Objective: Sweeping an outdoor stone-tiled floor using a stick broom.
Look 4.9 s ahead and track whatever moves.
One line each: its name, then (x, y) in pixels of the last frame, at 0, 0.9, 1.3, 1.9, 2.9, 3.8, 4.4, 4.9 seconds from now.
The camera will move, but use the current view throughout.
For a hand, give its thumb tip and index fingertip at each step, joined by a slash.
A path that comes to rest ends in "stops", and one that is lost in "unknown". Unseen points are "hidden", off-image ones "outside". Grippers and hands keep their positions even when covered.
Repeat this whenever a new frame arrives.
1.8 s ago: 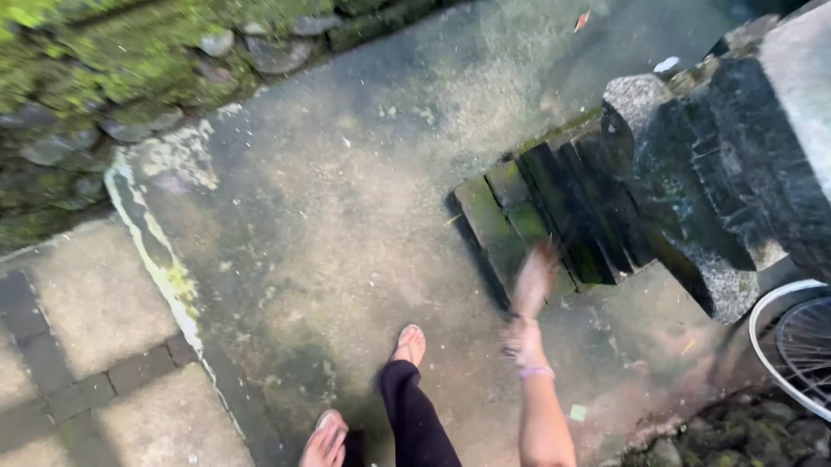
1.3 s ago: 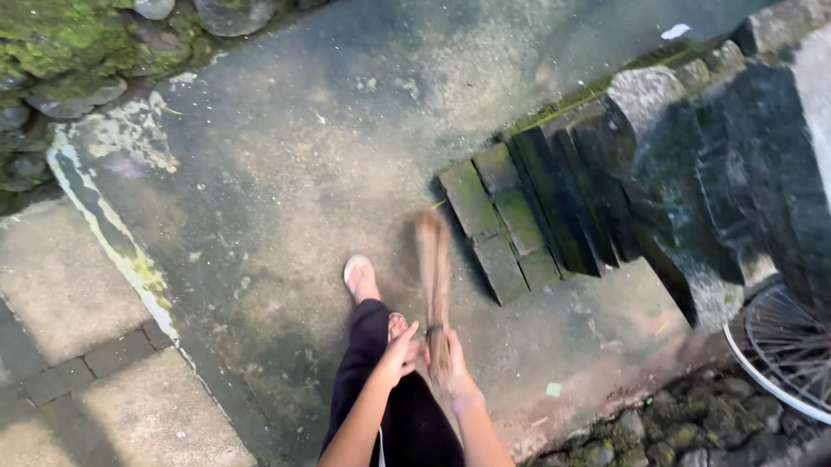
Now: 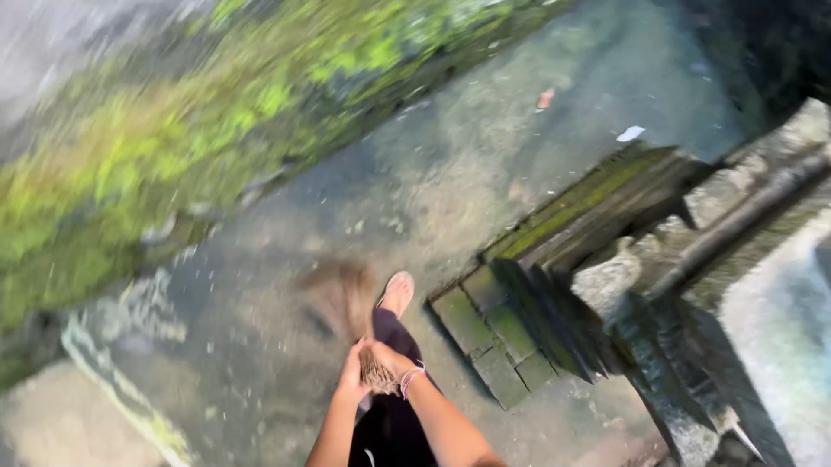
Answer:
stick broom: (353, 318) (509, 102) (593, 35) (629, 99) (703, 55) (705, 60) (751, 60) outside
left hand: (362, 336)/(380, 338) (500, 124)/(503, 143) (583, 52)/(578, 72) (628, 100)/(619, 107) (695, 58)/(683, 63) (693, 48)/(686, 49) (729, 31)/(715, 23) outside
right hand: (368, 335)/(362, 349) (497, 127)/(483, 135) (587, 43)/(569, 60) (622, 89)/(603, 115) (728, 25)/(698, 57) (738, 18)/(706, 43) (802, 12)/(765, 25) outside

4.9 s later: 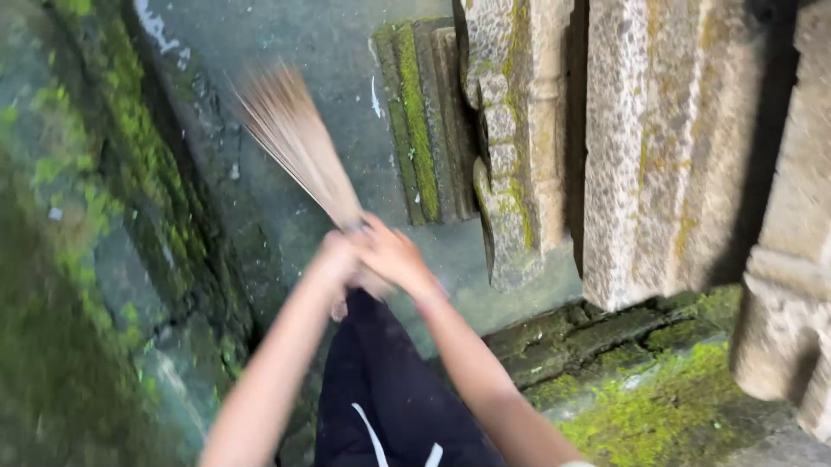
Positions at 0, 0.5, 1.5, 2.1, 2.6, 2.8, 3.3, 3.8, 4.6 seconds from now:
stick broom: (318, 169) (345, 132) (389, 246) (394, 238) (380, 304) (389, 314) (419, 316) (459, 328) (541, 330)
thin white leaf: (375, 97) (375, 97) (402, 161) (445, 265) (445, 265) (445, 265) (445, 265) (445, 265) (515, 298)
left hand: (367, 239)/(369, 243) (364, 205)/(360, 201) (377, 304)/(374, 309) (379, 275)/(374, 284) (352, 349)/(355, 352) (382, 342)/(391, 349) (379, 353)/(372, 363) (432, 365)/(421, 372) (518, 370)/(509, 380)
right hand: (356, 246)/(367, 213) (360, 194)/(367, 182) (387, 305)/(386, 300) (397, 289)/(391, 287) (383, 376)/(386, 372) (397, 364)/(401, 362) (440, 384)/(437, 369) (455, 385)/(457, 375) (536, 392)/(547, 382)

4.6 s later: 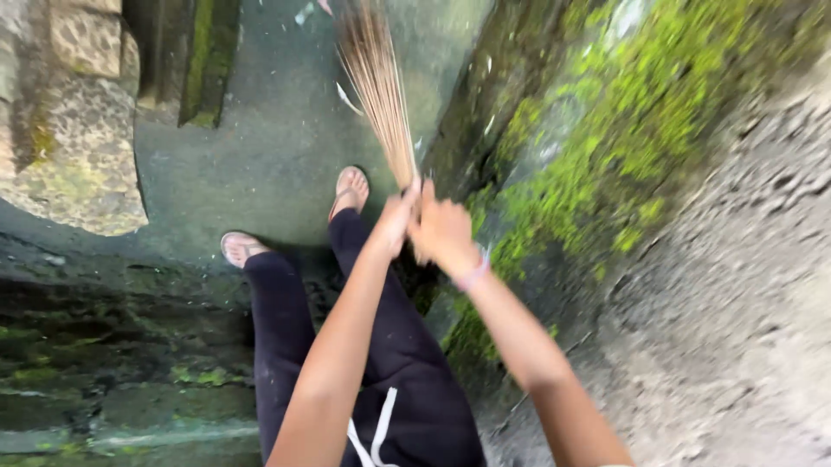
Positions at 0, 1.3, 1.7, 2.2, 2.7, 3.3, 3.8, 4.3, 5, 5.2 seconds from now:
stick broom: (388, 117) (373, 21) (366, 11) outside outside outside outside outside outside outside
thin white leaf: (348, 100) outside outside outside outside outside outside hidden hidden hidden
left hand: (415, 183)/(428, 193) (420, 57)/(443, 65) (412, 94)/(419, 111) outside outside (551, 25)/(539, 39) outside outside outside outside
right hand: (410, 217)/(430, 182) (435, 63)/(433, 33) (430, 111)/(438, 114) outside outside outside outside outside outside outside

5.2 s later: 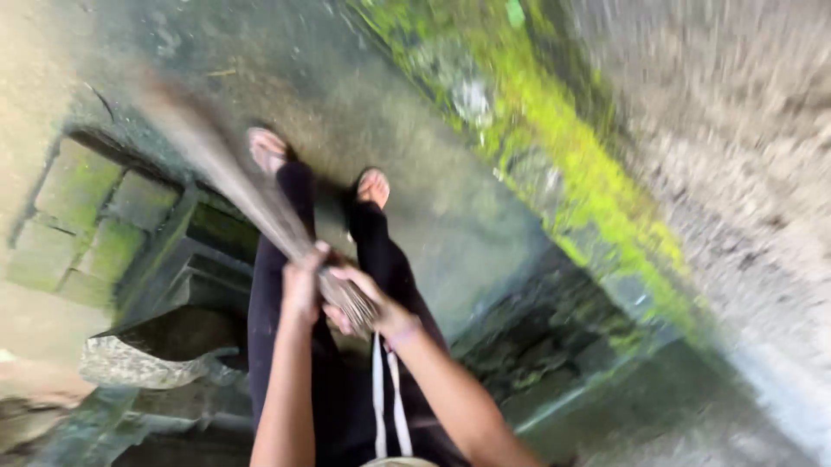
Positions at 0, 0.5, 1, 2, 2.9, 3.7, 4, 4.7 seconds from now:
stick broom: (253, 195) (355, 196) (97, 110) (194, 120) outside outside outside hidden
left hand: (319, 245)/(328, 249) (370, 206)/(368, 218) (200, 156)/(222, 162) (247, 120)/(267, 127) outside/(196, 9) outside outside unknown
right hand: (334, 268)/(328, 298) (376, 216)/(354, 226) (202, 175)/(185, 213) (182, 135)/(154, 159) outside outside outside unknown

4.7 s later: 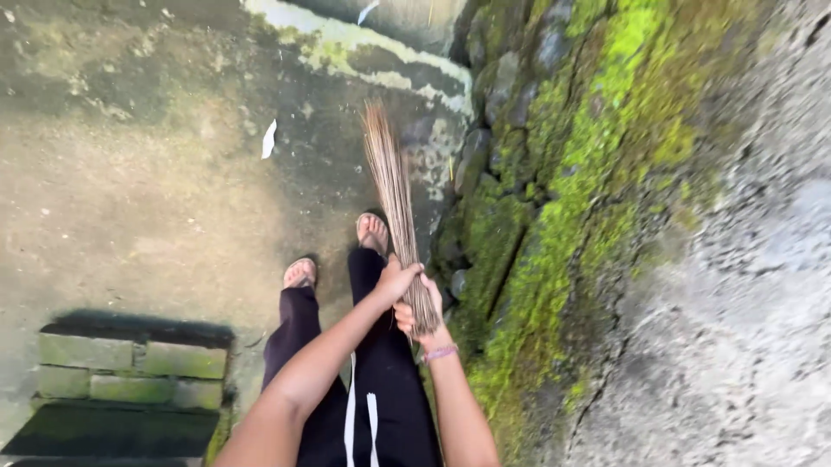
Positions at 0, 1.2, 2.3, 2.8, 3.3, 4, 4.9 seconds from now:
stick broom: (397, 214) (293, 263) (267, 419) (266, 241) (221, 336) (79, 310) outside
broad whitish leaf: (269, 139) (269, 139) (269, 139) (277, 128) (306, 119) stops
left hand: (419, 264)/(406, 261) (341, 301)/(366, 288) (300, 390)/(316, 373) (320, 243)/(335, 238) (249, 302)/(255, 297) (124, 268)/(148, 259) outside
right hand: (426, 273)/(407, 298) (348, 314)/(361, 309) (295, 426)/(308, 407) (299, 307)/(324, 287) (257, 329)/(260, 312) (84, 302)/(106, 287) outside

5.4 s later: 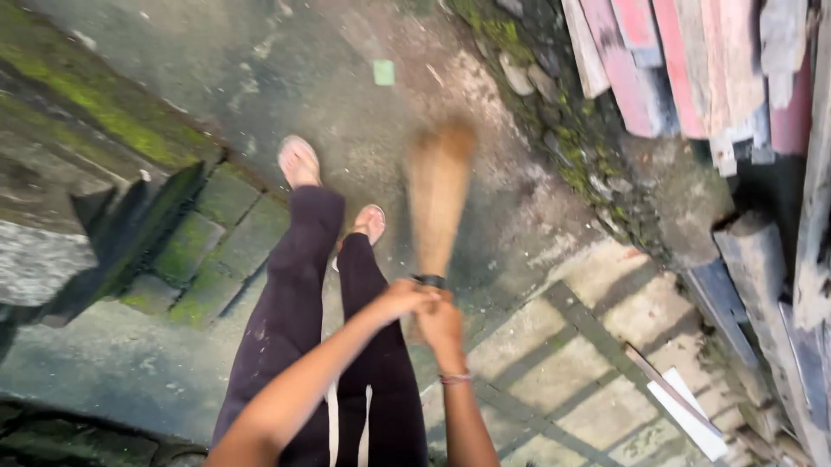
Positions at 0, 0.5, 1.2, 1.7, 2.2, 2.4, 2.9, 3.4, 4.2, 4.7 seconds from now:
stick broom: (438, 221) (325, 121) outside (348, 63) outside (365, 59) outside (381, 99) (388, 200) (460, 236)
left hand: (435, 298)/(423, 304) (357, 210)/(359, 214) (60, 31)/(86, 49) (336, 136)/(323, 151) outside (381, 124)/(372, 130) (289, 87)/(301, 97) (362, 153)/(360, 156) (351, 272)/(351, 277) (398, 284)/(393, 288)
right hand: (424, 302)/(433, 303) (350, 202)/(348, 203) (66, 43)/(104, 51) (295, 119)/(328, 140) outside (354, 103)/(367, 112) (274, 82)/(282, 82) (350, 151)/(350, 152) (363, 272)/(363, 265) (414, 300)/(409, 293)

